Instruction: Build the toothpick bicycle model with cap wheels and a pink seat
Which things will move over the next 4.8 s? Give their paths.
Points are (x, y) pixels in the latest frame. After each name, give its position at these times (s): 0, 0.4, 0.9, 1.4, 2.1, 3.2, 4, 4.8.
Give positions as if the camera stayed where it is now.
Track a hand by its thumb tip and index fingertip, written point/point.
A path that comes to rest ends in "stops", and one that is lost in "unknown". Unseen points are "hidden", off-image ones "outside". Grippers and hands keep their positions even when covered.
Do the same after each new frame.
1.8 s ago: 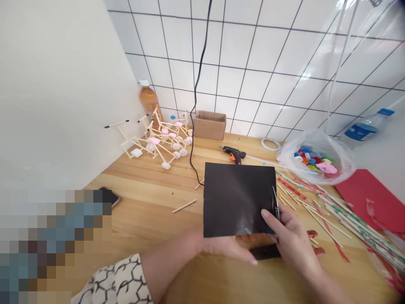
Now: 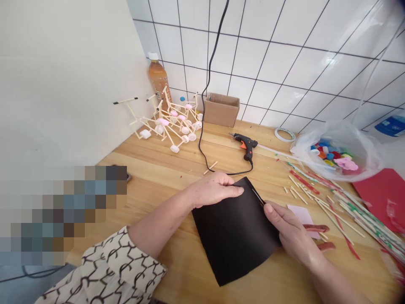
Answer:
black paper sheet: (235, 232) (235, 233) (235, 233) (235, 233) (235, 237) (236, 240) (237, 241) (238, 245)
left hand: (246, 190)/(238, 203) (246, 192)/(239, 203) (247, 192)/(239, 204) (248, 193)/(237, 204) (249, 197)/(235, 208) (251, 200)/(233, 208) (251, 202)/(232, 208) (253, 206)/(230, 210)
right hand: (263, 205)/(256, 218) (263, 205)/(254, 218) (261, 205)/(256, 220) (261, 205)/(262, 224) (259, 204)/(265, 223) (260, 206)/(261, 222) stops

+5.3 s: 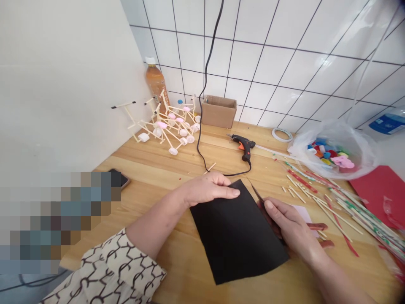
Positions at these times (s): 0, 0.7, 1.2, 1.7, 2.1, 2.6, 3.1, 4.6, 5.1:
black paper sheet: (237, 234) (231, 175) (174, 142) (115, 160) (135, 165) stops
small thread snips: (264, 205) (248, 214) (250, 214) (250, 213) (250, 212) (266, 208) (262, 211) (270, 208) (275, 202)
narrow black paper strip: hidden hidden (240, 200) (240, 199) (240, 198) (255, 194) (252, 193) (256, 236) (256, 227)
left hand: (242, 194)/(236, 203) (219, 156)/(220, 158) (155, 133)/(150, 125) (96, 151)/(90, 149) (107, 138)/(74, 109) (240, 175)/(239, 171) (256, 185)/(255, 185) (266, 225)/(264, 233) (264, 219)/(260, 226)
right hand: (263, 201)/(257, 214) (252, 219)/(246, 215) (252, 216)/(246, 208) (253, 216)/(246, 208) (253, 217)/(247, 210) (258, 209)/(249, 200) (260, 209)/(248, 202) (255, 214)/(261, 215) (261, 206)/(265, 213)

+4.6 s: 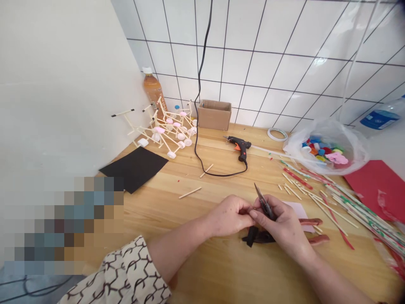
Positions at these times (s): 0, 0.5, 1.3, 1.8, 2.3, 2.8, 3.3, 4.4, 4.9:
small thread snips: (265, 204) (269, 199) (281, 193) (268, 197) (261, 199) (261, 203) (260, 204) (260, 198) (266, 200)
narrow black paper strip: (252, 232) (252, 223) (260, 204) (236, 208) (232, 205) (236, 207) (234, 211) (230, 217) (254, 205)
left hand: (261, 221)/(260, 229) (259, 215)/(255, 223) (259, 212)/(260, 211) (250, 192)/(248, 197) (247, 189)/(246, 192) (249, 198)/(248, 194) (249, 200)/(249, 199) (251, 201)/(249, 200) (256, 210)/(256, 204)
right hand: (250, 210)/(257, 212) (256, 203)/(261, 210) (267, 195)/(271, 199) (269, 198)/(259, 197) (260, 202)/(256, 205) (256, 205)/(252, 204) (256, 206)/(251, 207) (259, 202)/(254, 203) (257, 202)/(259, 212)

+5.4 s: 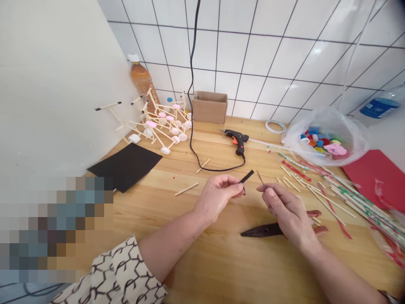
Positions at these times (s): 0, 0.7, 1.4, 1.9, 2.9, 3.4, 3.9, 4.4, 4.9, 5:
small thread snips: (262, 195) (259, 195) (266, 191) (273, 188) (259, 192) (259, 193) (261, 192) (270, 190) (268, 187) (265, 189)
narrow black paper strip: (246, 177) (253, 185) (248, 190) (255, 195) (252, 181) (253, 184) (249, 187) (253, 197) (254, 190) (250, 180)
left hand: (247, 186)/(244, 188) (252, 193)/(249, 195) (254, 194)/(250, 195) (257, 201)/(254, 204) (250, 188)/(249, 192) (251, 191)/(250, 195) (252, 191)/(250, 195) (257, 192)/(258, 204) (253, 195)/(251, 198) (250, 187)/(248, 190)

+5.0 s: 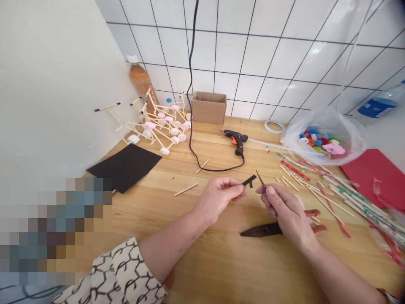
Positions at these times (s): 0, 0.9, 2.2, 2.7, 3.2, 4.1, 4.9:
small thread snips: (265, 188) (256, 196) (283, 189) (284, 189) (310, 191) (319, 202) (349, 236)
small black paper pieces: (251, 185) (251, 185) (251, 185) (251, 185) (251, 185) (251, 185) (243, 194)
left hand: (249, 187)/(247, 190) (251, 191)/(251, 193) (234, 188)/(244, 181) (231, 193)/(239, 188) (231, 192)/(238, 188) (234, 192)/(238, 195) (231, 181)/(235, 180)
right hand: (265, 189)/(258, 194) (255, 197)/(247, 202) (270, 181)/(267, 185) (272, 184)/(268, 185) (301, 190)/(304, 191) (307, 195)/(313, 200) (243, 192)/(238, 193)

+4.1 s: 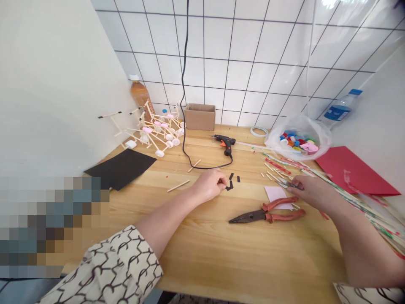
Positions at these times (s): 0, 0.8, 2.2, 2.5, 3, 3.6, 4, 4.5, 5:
small black paper pieces: (232, 182) (230, 183) (247, 172) (246, 171) (243, 170) hidden hidden hidden hidden
longer wooden stick: (178, 186) (178, 186) (178, 186) (178, 186) (185, 184) (194, 182) (200, 171) (198, 168) (202, 171)
left hand: (223, 186)/(227, 188) (220, 176)/(224, 175) (222, 181)/(227, 182) (222, 182)/(227, 183) (203, 176)/(205, 178) (185, 185)/(187, 188) (197, 170)/(197, 175) (195, 168)/(195, 172) (197, 174)/(200, 173)
right hand: (288, 186)/(294, 190) (231, 185)/(227, 187) (252, 175)/(246, 177) (252, 174)/(247, 177) (247, 172)/(245, 175) (241, 176)/(240, 179) stops

